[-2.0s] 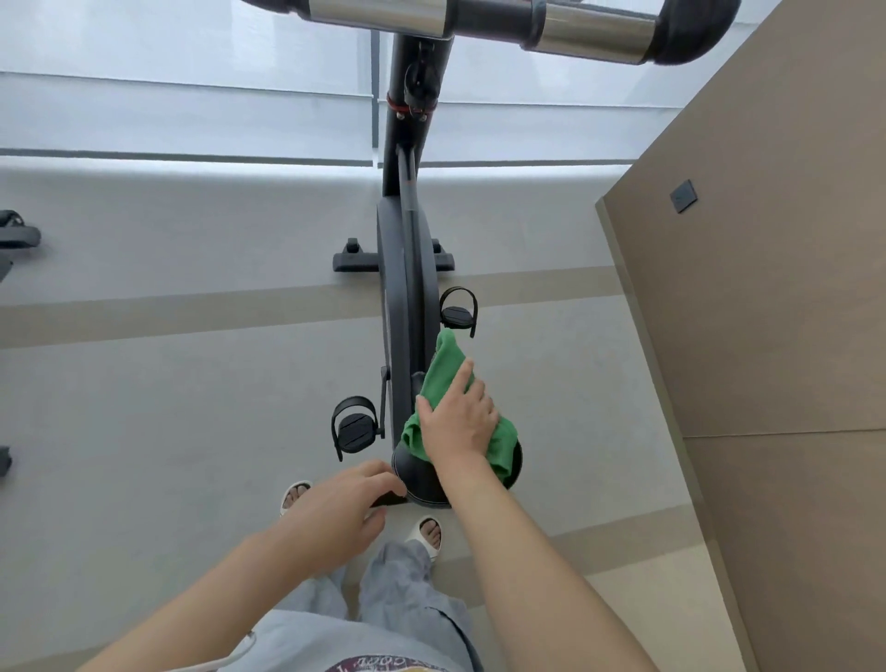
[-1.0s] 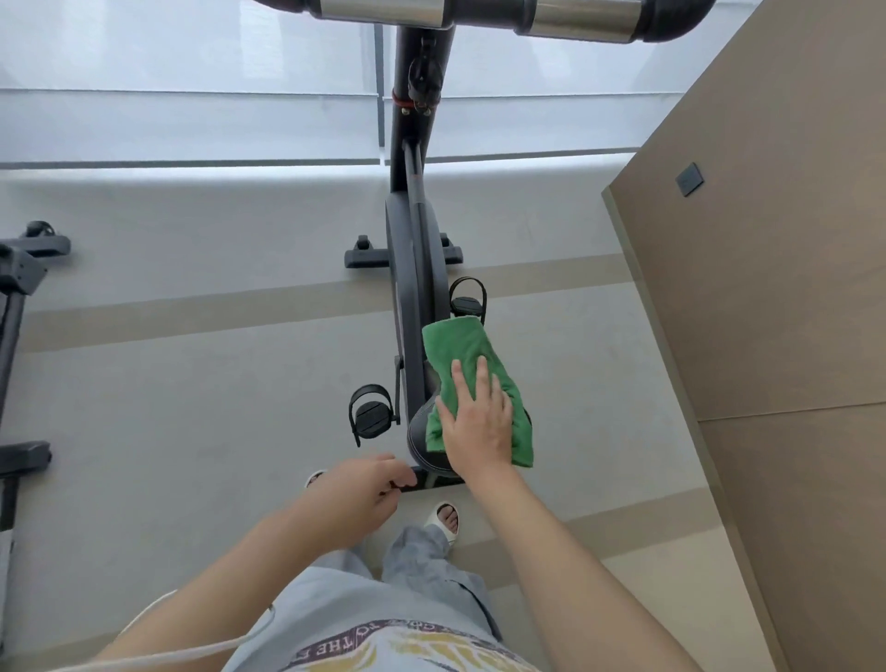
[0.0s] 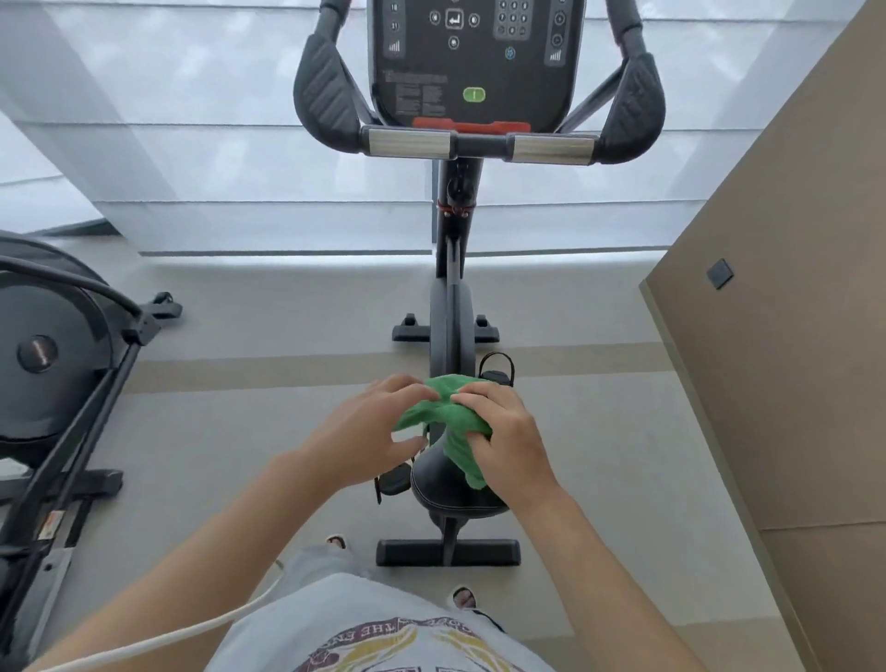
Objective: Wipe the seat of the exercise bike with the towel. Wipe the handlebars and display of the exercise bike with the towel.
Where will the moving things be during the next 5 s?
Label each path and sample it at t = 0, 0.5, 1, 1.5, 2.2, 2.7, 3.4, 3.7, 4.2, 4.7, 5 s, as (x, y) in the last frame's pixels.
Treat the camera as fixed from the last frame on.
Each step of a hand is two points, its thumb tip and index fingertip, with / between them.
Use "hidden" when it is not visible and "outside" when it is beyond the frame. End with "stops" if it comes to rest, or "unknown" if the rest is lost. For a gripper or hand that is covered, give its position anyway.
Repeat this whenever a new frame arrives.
green towel: (453, 420) (321, 353) (141, 316) (196, 182) outside (298, 63) (331, 26) (321, 78) (311, 63) (314, 61) (317, 73)
left hand: (425, 438)/(437, 401) (285, 349)/(287, 327) (90, 288)/(98, 276) (155, 173)/(154, 158) (263, 40)/(267, 25) (275, 30)/(285, 25) (273, 19)/(278, 6) (279, 20)/(285, 4) (270, 41)/(275, 28) (254, 29)/(260, 16) (248, 32)/(254, 24)
right hand: (470, 423)/(457, 397) (355, 374)/(342, 336) (170, 296)/(148, 276) (202, 142)/(196, 125) outside (264, 93)/(290, 59) outside (303, 112)/(312, 74) (298, 49)/(332, 43) (292, 67)/(333, 55) (319, 17)/(341, 49)

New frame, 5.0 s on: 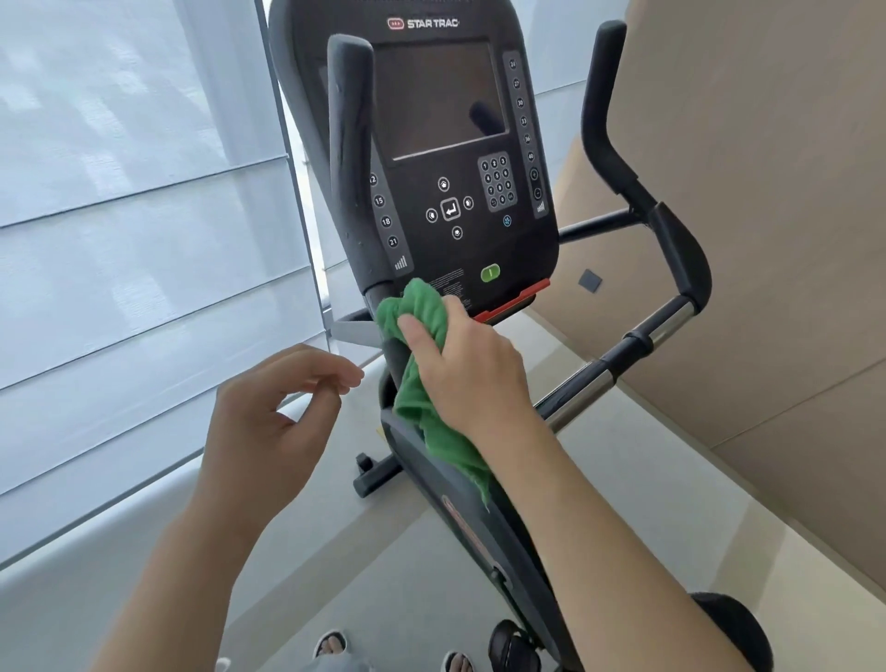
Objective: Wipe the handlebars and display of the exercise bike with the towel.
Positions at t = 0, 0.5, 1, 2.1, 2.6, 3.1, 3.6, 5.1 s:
green towel: (429, 381) (447, 405) (618, 372) (489, 421) (518, 409) (515, 488) (472, 437) (484, 414)
left hand: (320, 391)/(356, 386) (327, 390)/(363, 391) (383, 393)/(413, 389) (429, 406)/(421, 369) (426, 406)/(420, 365) (412, 404)/(406, 362) (415, 407)/(393, 336) (426, 409)/(398, 355)
right hand: (412, 313)/(428, 329) (455, 443)/(445, 393) (633, 323)/(631, 312) (483, 417)/(484, 369) (494, 396)/(511, 340) (494, 476)/(488, 434) (449, 436)/(449, 396) (428, 331)/(446, 368)

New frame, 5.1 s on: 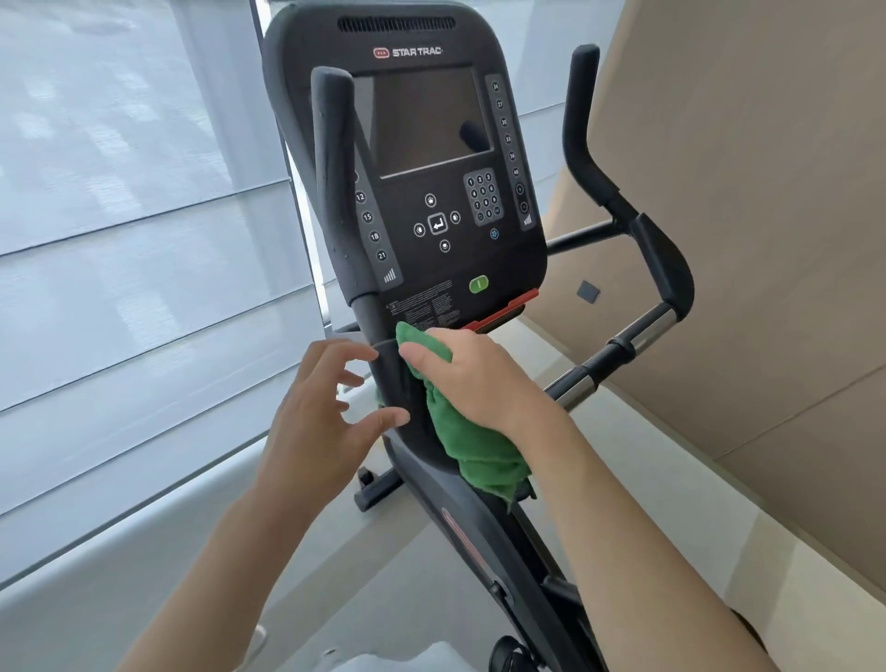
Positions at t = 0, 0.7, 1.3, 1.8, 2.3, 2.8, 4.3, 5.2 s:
green towel: (464, 418) (422, 348) (412, 156) (318, 128) (323, 123) (349, 142) (329, 150) (326, 212)
left hand: (407, 413)/(380, 361) (358, 355)/(352, 330) (327, 223)/(318, 192) (321, 211)/(310, 158) (327, 213)/(320, 180) (328, 213)/(320, 180) (295, 251)/(311, 266) (269, 283)/(284, 297)
right hand: (409, 339)/(428, 374) (401, 292)/(420, 264) (385, 88)/(395, 56) (255, 91)/(275, 79) (271, 40)/(297, 78) (268, 100)/(304, 112) (322, 211)/(319, 166) (324, 238)/(317, 213)

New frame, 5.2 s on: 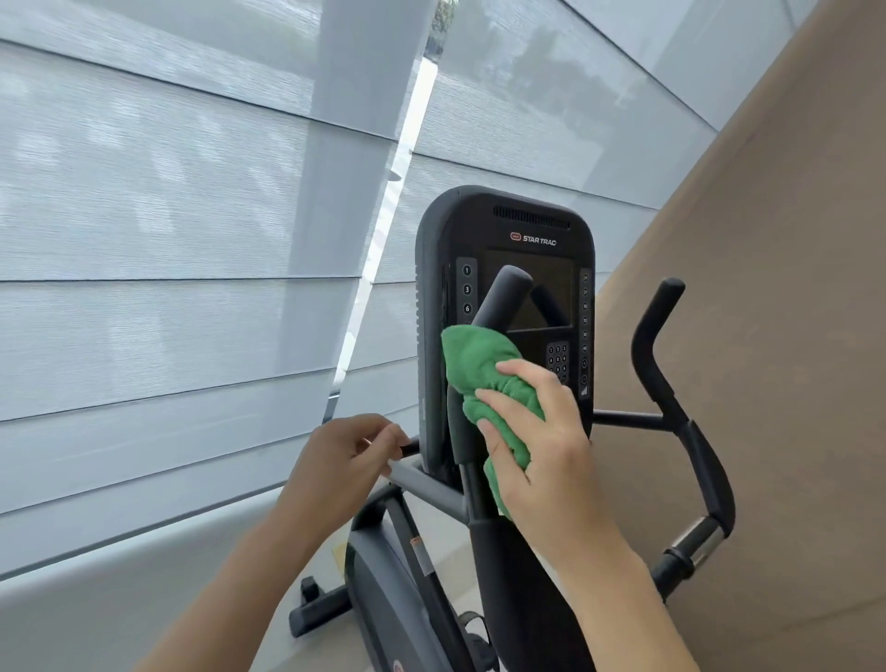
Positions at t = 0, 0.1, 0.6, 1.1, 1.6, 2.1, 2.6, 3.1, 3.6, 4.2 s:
green towel: (494, 395) (490, 337) (451, 343) (507, 357) (447, 440) (539, 420) (479, 429) (459, 474) (488, 500) (458, 438)
left hand: (393, 426)/(407, 446) (395, 418)/(408, 439) (389, 391)/(400, 409) (399, 404)/(413, 420) (399, 395)/(410, 398) (484, 324)/(497, 274) (509, 323)/(545, 284) (506, 325)/(547, 286) (500, 317)/(543, 278) (505, 321)/(550, 281)
right hand: (489, 419)/(482, 390) (483, 373)/(479, 345) (444, 337)/(473, 337) (424, 349)/(446, 354) (450, 476)/(461, 478) (545, 391)/(535, 396) (480, 392)/(504, 356) (440, 399)/(481, 363) (481, 466)/(494, 451) (459, 390)/(481, 375)

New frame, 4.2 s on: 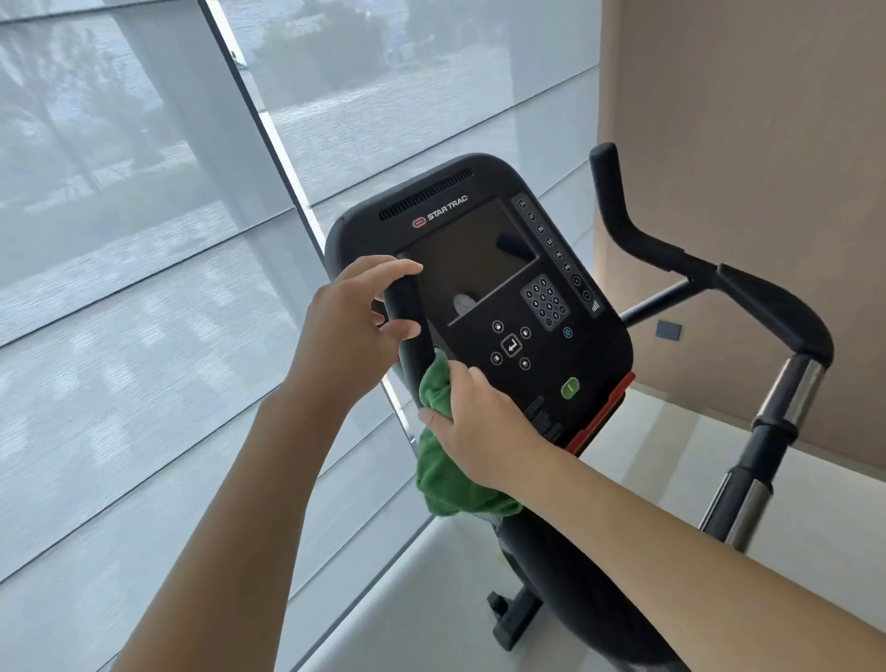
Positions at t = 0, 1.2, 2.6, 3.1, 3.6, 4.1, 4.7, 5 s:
green towel: (450, 450) (476, 471) (563, 578) (676, 602) (667, 600) (701, 581) (751, 609) (765, 490)
left hand: (413, 325)/(423, 265) (381, 298)/(420, 268) (501, 494)/(534, 487) (588, 518)/(616, 500) (560, 544)/(581, 507) (573, 554)/(595, 536) (683, 498)/(704, 490) (680, 505)/(699, 500)
right hand: (420, 409)/(443, 377) (434, 460)/(459, 447) (563, 600)/(522, 537) (689, 624)/(637, 583) (667, 616)/(626, 551) (721, 626)/(668, 556) (696, 570)/(678, 533) (746, 461)/(730, 448)

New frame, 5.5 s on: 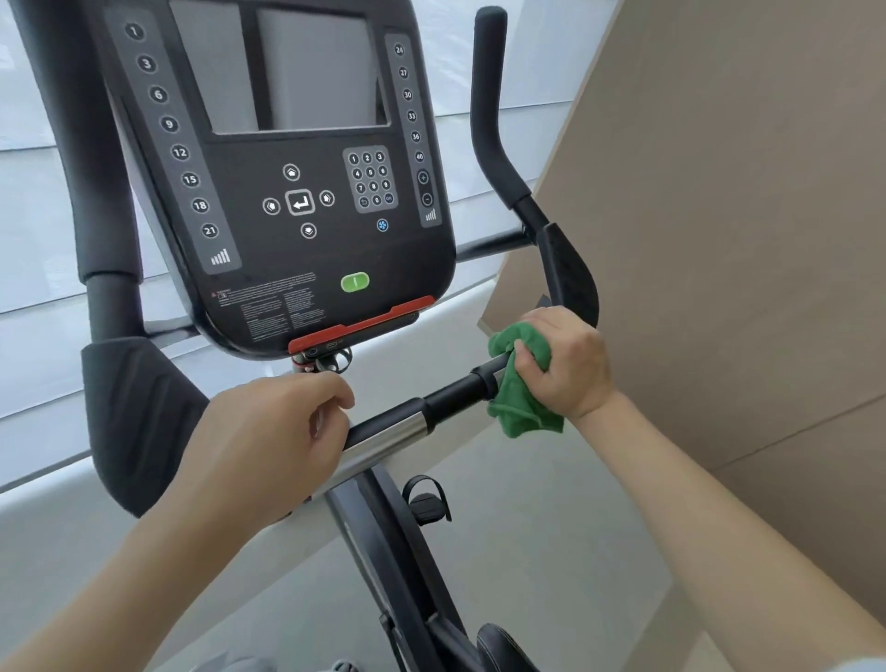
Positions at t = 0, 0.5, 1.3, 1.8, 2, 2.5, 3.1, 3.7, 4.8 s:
green towel: (522, 381) (289, 529) (382, 481) (308, 472) (297, 470) (469, 436) (454, 436) (464, 385) (492, 433)
left hand: (326, 408)/(348, 411) (317, 370)/(344, 361) (212, 429)/(247, 411) (208, 435)/(238, 433) (208, 435)/(238, 433) (212, 435)/(236, 442) (208, 436)/(233, 448) (383, 462)/(393, 413) (385, 463)/(387, 426)
right hand: (522, 334)/(522, 332) (265, 458)/(286, 434) (368, 464)/(352, 439) (344, 467)/(323, 451) (317, 465)/(298, 445) (445, 415)/(440, 404) (442, 417)/(437, 407) (497, 399)/(467, 357) (464, 412)/(457, 399)

